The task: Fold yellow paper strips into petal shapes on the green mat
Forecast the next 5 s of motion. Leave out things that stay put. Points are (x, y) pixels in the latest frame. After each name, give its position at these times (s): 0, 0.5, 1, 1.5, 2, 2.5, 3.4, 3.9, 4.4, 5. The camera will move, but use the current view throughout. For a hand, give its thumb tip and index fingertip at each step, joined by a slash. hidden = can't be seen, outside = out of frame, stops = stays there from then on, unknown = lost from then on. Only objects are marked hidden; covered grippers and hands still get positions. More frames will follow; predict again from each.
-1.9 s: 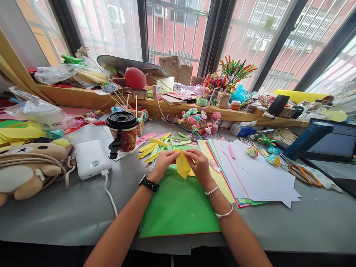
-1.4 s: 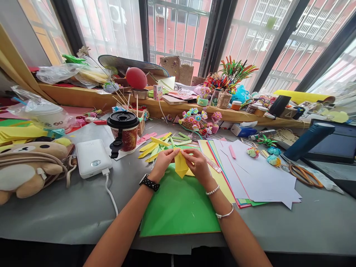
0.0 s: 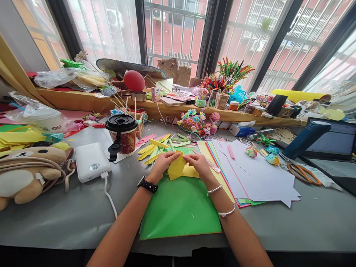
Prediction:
folded yellow paper: (177, 167) (179, 163) (178, 163) (178, 165) (178, 165) (179, 167) (176, 167) (177, 173) (174, 171) (181, 147)
left hand: (181, 154)/(182, 157) (182, 156)/(182, 158) (182, 157)/(182, 158) (184, 158)/(183, 161) (183, 159)/(183, 161) (185, 160)/(183, 164) (185, 160)/(183, 162) (186, 164)/(185, 166) (186, 167)/(184, 171) (178, 152)/(175, 151)
right hand: (184, 157)/(181, 158) (186, 156)/(184, 157) (186, 156)/(184, 158) (185, 157)/(184, 159) (186, 156)/(184, 156) (186, 155)/(184, 157) (184, 155)/(188, 163) (183, 157)/(186, 164) (182, 160)/(184, 163) (188, 152)/(189, 154)

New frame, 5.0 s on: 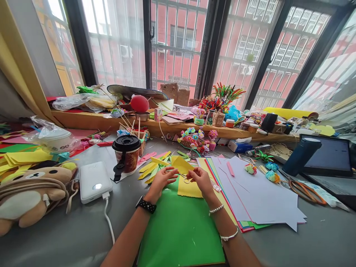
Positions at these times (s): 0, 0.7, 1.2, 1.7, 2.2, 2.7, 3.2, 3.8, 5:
left hand: (179, 171)/(176, 169) (180, 171)/(180, 176) (178, 170)/(177, 172) (181, 175)/(175, 166) stops
right hand: (189, 170)/(190, 172) (183, 178)/(181, 181) (185, 177)/(185, 171) (182, 179)/(181, 177) (184, 175)/(185, 176) stops

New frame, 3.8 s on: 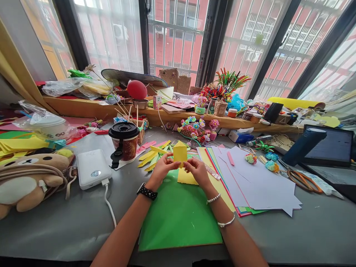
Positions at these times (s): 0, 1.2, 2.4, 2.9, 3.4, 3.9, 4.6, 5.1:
folded yellow paper: (180, 153) (180, 154) (177, 156) (175, 156) (174, 155) (173, 164) (175, 172) (177, 176)
left hand: (181, 163)/(175, 155) (183, 165)/(177, 156) (183, 164)/(178, 156) (181, 161)/(173, 155) (181, 161)/(172, 156) (172, 154)/(164, 145) (179, 161)/(176, 161) (181, 163)/(180, 163)

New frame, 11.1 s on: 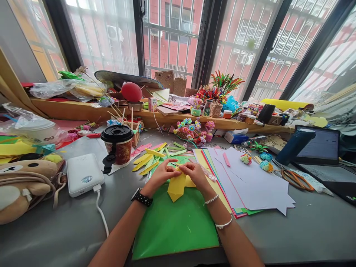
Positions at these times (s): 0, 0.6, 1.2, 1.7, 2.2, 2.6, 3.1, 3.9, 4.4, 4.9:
folded yellow paper: (176, 185) (174, 186) (172, 188) (169, 188) (171, 189) (169, 187) (170, 184) (169, 182) (170, 181) (174, 181)
left hand: (182, 173)/(179, 162) (181, 173)/(179, 164) (179, 175)/(177, 167) (178, 175)/(177, 165) (179, 175)/(178, 165) (179, 173)/(178, 164) (178, 170)/(176, 161) (176, 166)/(171, 158) stops

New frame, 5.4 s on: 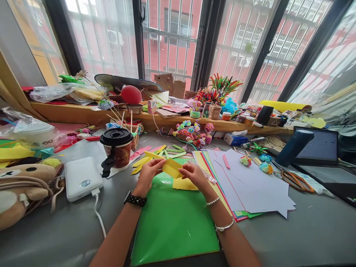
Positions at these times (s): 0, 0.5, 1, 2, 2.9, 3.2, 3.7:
folded yellow paper: (172, 168) (175, 171) (176, 170) (176, 170) (177, 173) stops
left hand: (167, 161)/(166, 162) (171, 168)/(170, 165) (170, 168)/(171, 164) (172, 168)/(173, 167) (175, 170)/(175, 169) stops
right hand: (179, 169)/(178, 172) (182, 168)/(181, 170) (183, 169)/(180, 164) (182, 169)/(178, 167) (180, 169)/(179, 170) stops

